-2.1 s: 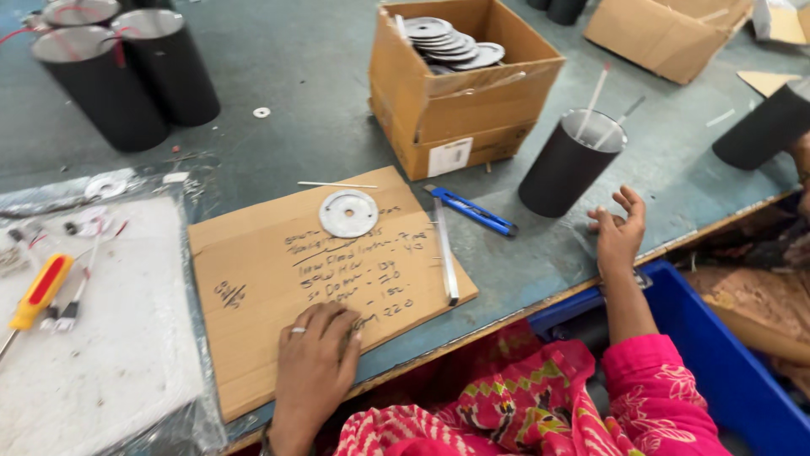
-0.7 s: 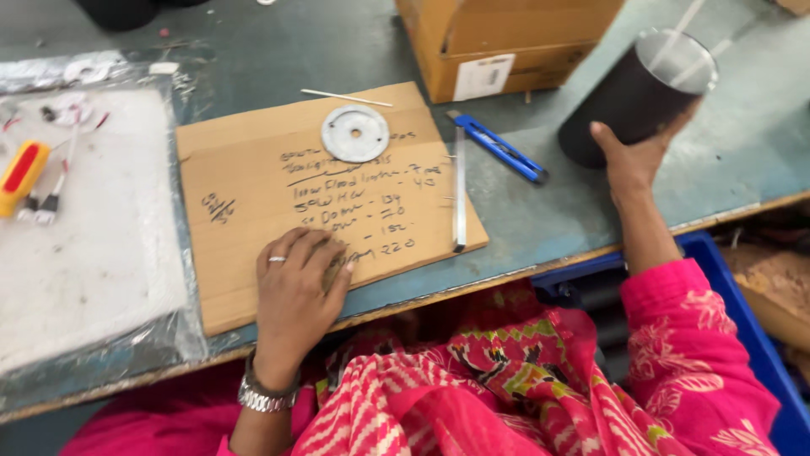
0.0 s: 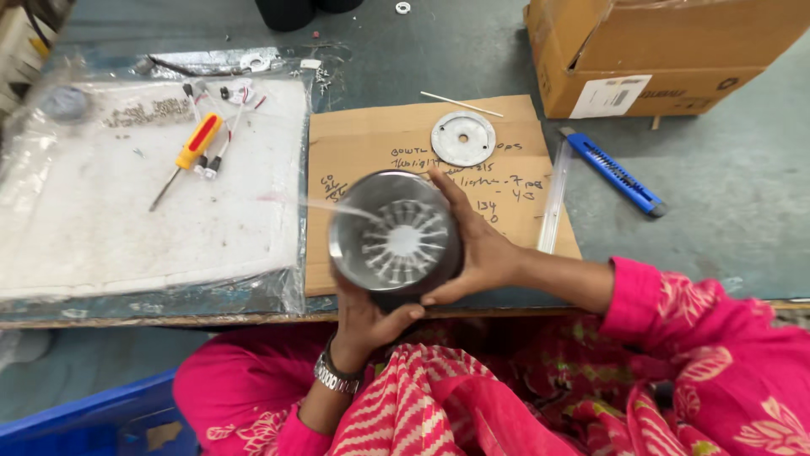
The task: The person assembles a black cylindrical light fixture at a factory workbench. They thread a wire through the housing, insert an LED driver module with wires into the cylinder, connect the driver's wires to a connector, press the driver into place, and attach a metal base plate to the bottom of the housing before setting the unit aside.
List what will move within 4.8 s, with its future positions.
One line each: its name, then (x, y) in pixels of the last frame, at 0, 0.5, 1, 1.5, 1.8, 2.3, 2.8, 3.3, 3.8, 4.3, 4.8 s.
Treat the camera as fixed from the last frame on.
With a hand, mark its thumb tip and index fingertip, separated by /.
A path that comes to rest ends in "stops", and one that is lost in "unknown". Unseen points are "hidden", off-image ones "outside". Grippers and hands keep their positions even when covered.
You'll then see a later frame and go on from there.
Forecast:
black cylindrical light housing: (396, 237) (385, 232) (367, 214) (371, 212) (371, 209) (377, 207) (397, 201) stops
left hand: (421, 304)/(347, 231) (422, 294)/(375, 231) (392, 279)/(366, 224) (402, 277)/(370, 236) (407, 276)/(376, 232) (410, 273)/(377, 227) (426, 259)/(371, 202) (394, 264)/(305, 192) (393, 252)/(318, 186) (382, 253)/(324, 185) (373, 261)/(330, 197)
right hand: (435, 298)/(439, 170) (443, 293)/(416, 207) (432, 265)/(410, 192) (438, 262)/(417, 191) (438, 263)/(417, 190) (439, 260)/(420, 189) (448, 252)/(433, 207) (460, 221)/(438, 159) (460, 181)/(508, 109) (718, 324)/(724, 135) (663, 398)/(798, 295)

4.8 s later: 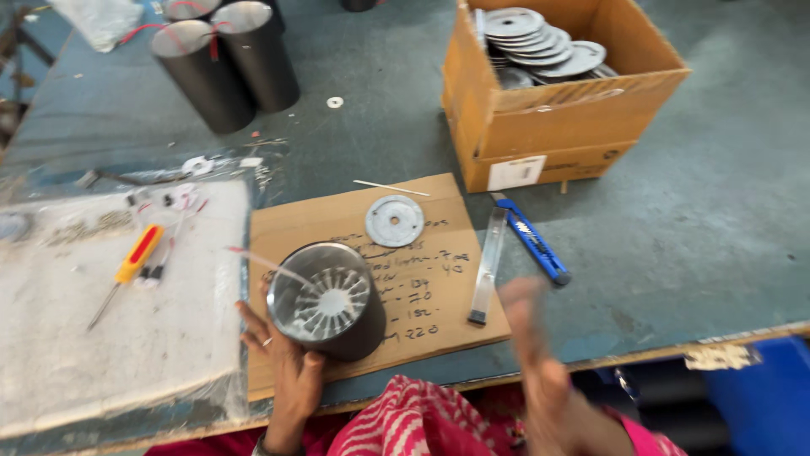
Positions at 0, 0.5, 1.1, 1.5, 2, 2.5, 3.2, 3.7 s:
black cylindrical light housing: (327, 300) (326, 300) (326, 300) (315, 316) (316, 310) (324, 302) (355, 303) (355, 303)
black LED driver with wires: hidden hidden (660, 203) (660, 203) (657, 208) (656, 211) (472, 282) (456, 286)
left hand: (314, 356)/(273, 290) (290, 368)/(261, 308) (315, 364)/(289, 311) (286, 350)/(268, 300) (287, 360)/(279, 322) (301, 369)/(291, 327) (320, 324)/(296, 286) (377, 272)/(383, 261)
right hand: outside/(638, 392) (487, 346)/(504, 277) (520, 342)/(561, 298) (552, 302)/(573, 264) (586, 265)/(595, 259) (577, 265)/(575, 251) (489, 147)/(462, 151) (388, 182)/(359, 187)

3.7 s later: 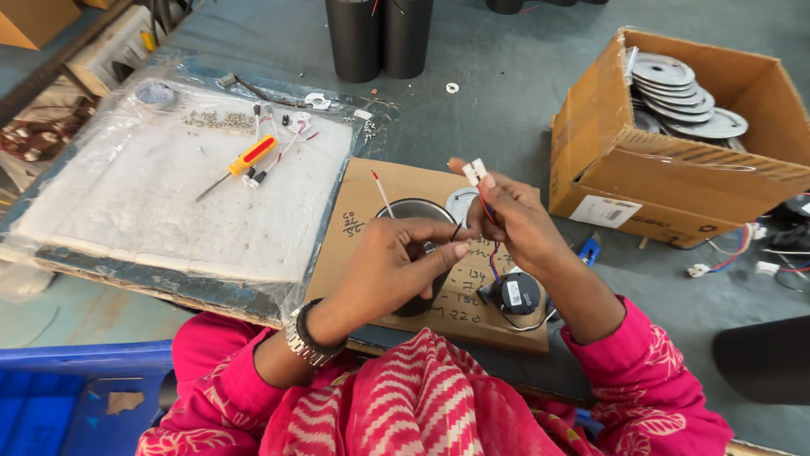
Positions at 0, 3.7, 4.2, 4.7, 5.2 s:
black LED driver with wires: (516, 293) hidden hidden hidden (556, 296)
right hand: (489, 178)/(457, 173) (381, 251)/(377, 225) (387, 255)/(381, 227) (398, 271)/(394, 245) (407, 278)/(407, 241)

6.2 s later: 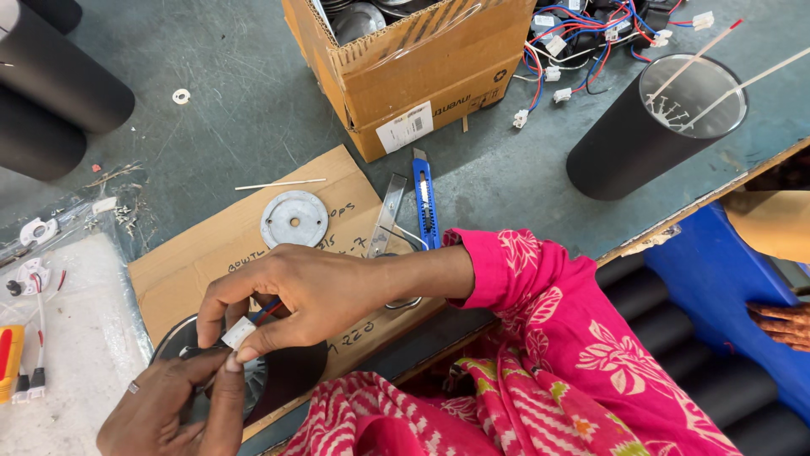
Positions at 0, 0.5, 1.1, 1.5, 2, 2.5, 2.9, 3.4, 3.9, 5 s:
black LED driver with wires: (399, 300) (400, 296) (398, 299) (377, 301) (382, 293) (352, 310) (392, 277) (411, 310) (383, 282) (247, 318)
left hand: (230, 360)/(222, 360) (235, 347)/(220, 346) (241, 345)/(235, 349) (249, 337)/(241, 342) (236, 363)/(226, 379) (212, 380)/(218, 340) (210, 375)/(201, 337) (209, 372)/(201, 329) (212, 357)/(218, 311) (187, 388)/(172, 344)
right hand: (246, 364)/(221, 342) (247, 354)/(215, 327) (260, 341)/(231, 317) (279, 329)/(239, 296) (345, 305)/(262, 245) (376, 268)/(335, 220) (401, 308)/(377, 251) (416, 312)/(401, 285) (400, 311)/(393, 283) (277, 355)/(237, 307)

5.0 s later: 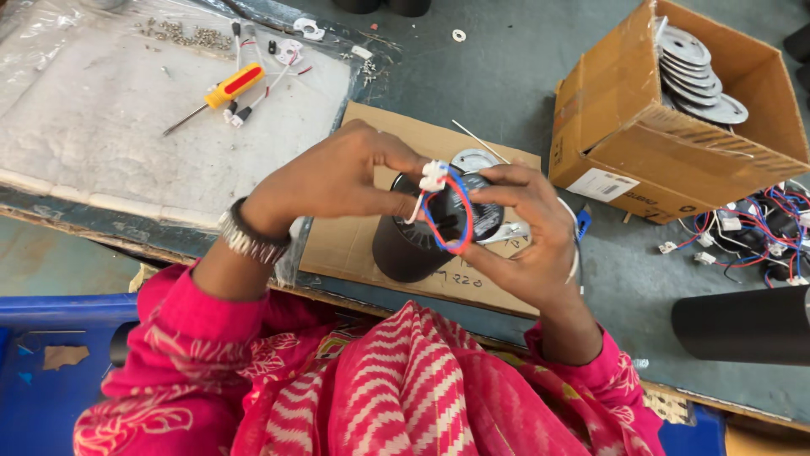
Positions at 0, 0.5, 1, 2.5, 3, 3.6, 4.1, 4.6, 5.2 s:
black LED driver with wires: (475, 208) (544, 185) (473, 201) (416, 204) (418, 205) (412, 207) (421, 213) (436, 206) (431, 212)
left hand: (421, 214)/(431, 181) (477, 220)/(497, 164) (438, 224)/(455, 169) (405, 223)/(407, 192) (400, 193)/(393, 155) (392, 185)/(387, 167) (395, 188)/(384, 175) (414, 189)/(408, 186) (388, 199)/(381, 190)
right hand: (459, 246)/(483, 196) (526, 225)/(562, 176) (462, 236)/(473, 182) (469, 249)/(463, 209) (433, 205)/(425, 188) (433, 218)/(399, 190) (430, 217)/(412, 208) (430, 204)/(434, 181) (418, 232)/(412, 183)

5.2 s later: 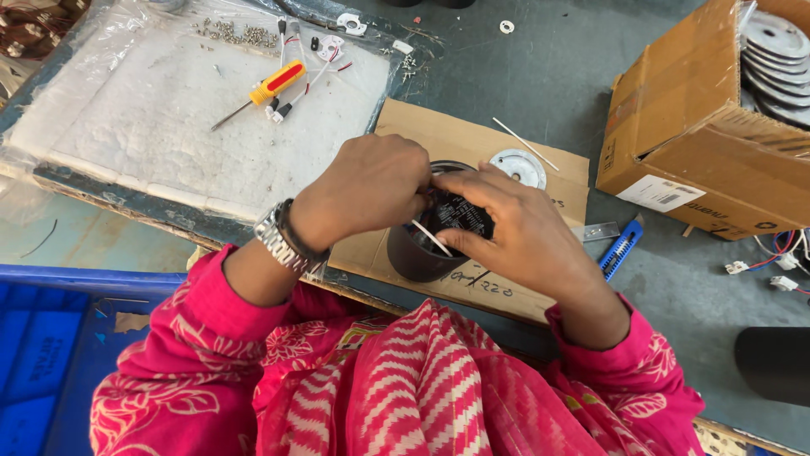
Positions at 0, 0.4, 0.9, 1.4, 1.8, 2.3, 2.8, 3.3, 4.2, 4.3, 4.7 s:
black LED driver with wires: (461, 215) (460, 214) (450, 219) (437, 220) (450, 218) (473, 239) hidden hidden (447, 219) stops
round metal base plate: (518, 171) (518, 171) (518, 171) (518, 171) (518, 171) (518, 171) (518, 171) (510, 180) (566, 132) (564, 137) (560, 132)
left hand: (418, 199)/(411, 190) (420, 204)/(413, 199) (402, 199)/(400, 197) (406, 199)/(412, 197) (372, 123)/(388, 121) (401, 269)/(407, 247) (461, 281)/(462, 266) (487, 263)/(486, 257) (470, 159)/(469, 170) (467, 159)/(460, 178) (458, 150)/(449, 174)
right hand: (444, 236)/(441, 184) (443, 248)/(433, 234) (431, 251)/(413, 223) (434, 245)/(417, 219) (446, 260)/(426, 225) (459, 266)/(435, 226) (455, 263)/(421, 214) (506, 185)/(504, 145) (645, 134)/(577, 52) (658, 132)/(576, 54) (662, 156)/(580, 82)

